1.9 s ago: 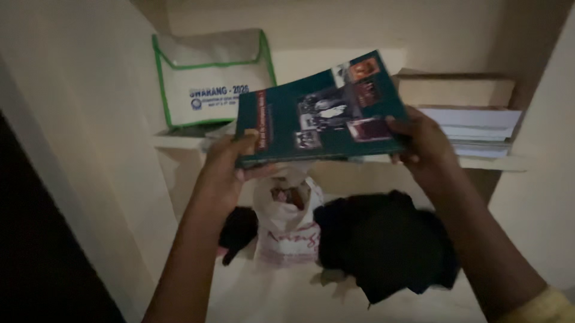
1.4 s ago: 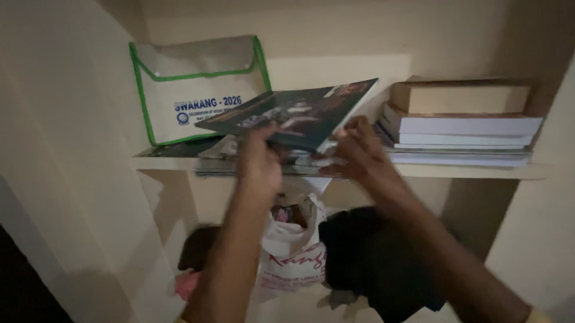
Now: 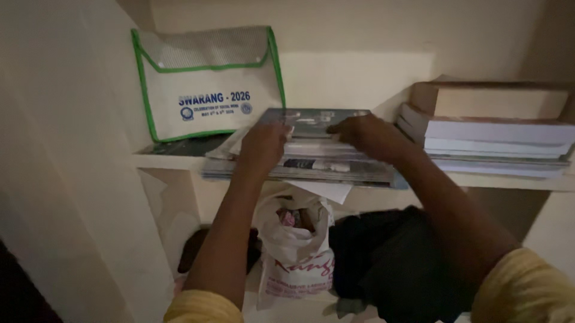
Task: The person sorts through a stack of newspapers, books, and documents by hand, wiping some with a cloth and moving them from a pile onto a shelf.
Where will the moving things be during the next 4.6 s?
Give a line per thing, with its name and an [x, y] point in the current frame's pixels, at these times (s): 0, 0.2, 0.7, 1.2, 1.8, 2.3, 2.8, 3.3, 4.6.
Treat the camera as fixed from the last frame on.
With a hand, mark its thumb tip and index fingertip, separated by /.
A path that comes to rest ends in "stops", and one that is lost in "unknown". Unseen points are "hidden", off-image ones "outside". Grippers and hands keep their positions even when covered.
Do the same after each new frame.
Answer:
red Our Pasts textbook: outside outside outside outside outside outside outside outside [325, 111]
left hand: [282, 137]/[289, 133] [279, 132]/[280, 134] [318, 169]/[314, 140] outside outside outside outside outside [289, 141]/[286, 131]
right hand: [335, 139]/[328, 134] [339, 134]/[337, 133] [371, 185]/[373, 147] outside outside outside outside outside [319, 61]/[323, 30]

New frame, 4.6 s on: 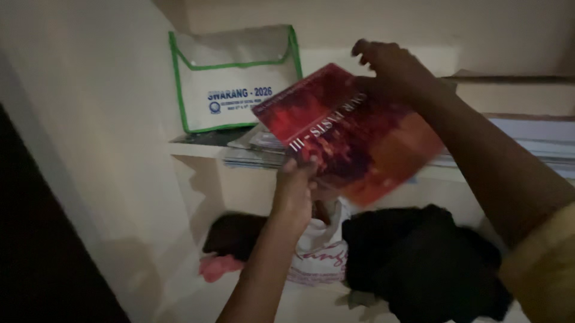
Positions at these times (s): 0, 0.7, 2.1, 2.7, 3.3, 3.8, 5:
red Our Pasts textbook: [350, 133] [315, 113] [329, 116] [332, 124] stops
left hand: [316, 158]/[314, 148] [310, 129]/[307, 130] [271, 101]/[270, 109] [261, 125]/[251, 122] outside outside outside
right hand: [347, 86]/[353, 57] [363, 131]/[347, 126] [395, 99]/[398, 139] [500, 285]/[518, 253] outside outside outside

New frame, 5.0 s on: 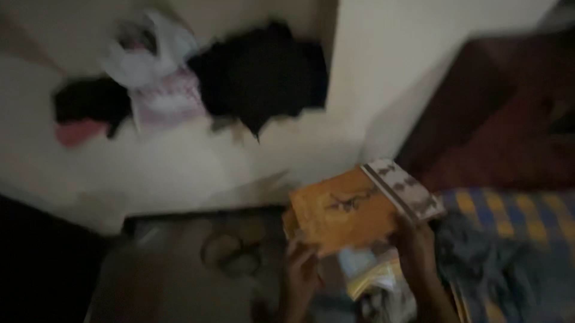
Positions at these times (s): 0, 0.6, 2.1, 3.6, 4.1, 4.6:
orange book with patterned white border: [361, 205] [148, 73] outside hidden hidden hidden
beige book with temple picture: [355, 267] [355, 267] [355, 267] [355, 267] [355, 267] [350, 226]
left hand: [315, 254]/[315, 242] [124, 109]/[120, 98] outside outside [303, 177]/[295, 153] [333, 267]/[319, 231]
right hand: [401, 218]/[397, 216] [211, 6]/outside outside outside [330, 182]/[338, 160] [352, 229]/[358, 207]

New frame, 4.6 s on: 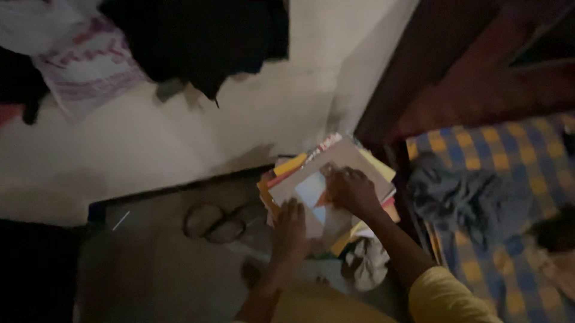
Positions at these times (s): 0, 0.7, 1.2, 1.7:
beige book with temple picture: [329, 193] [323, 201] [317, 189] [246, 161]
left hand: [318, 237]/[300, 204] [299, 218]/[279, 205] [259, 206]/[259, 204] [182, 174]/[186, 159]
right hand: [332, 197]/[336, 174] [350, 190]/[369, 168] [374, 166]/[368, 158] [302, 92]/[303, 76]

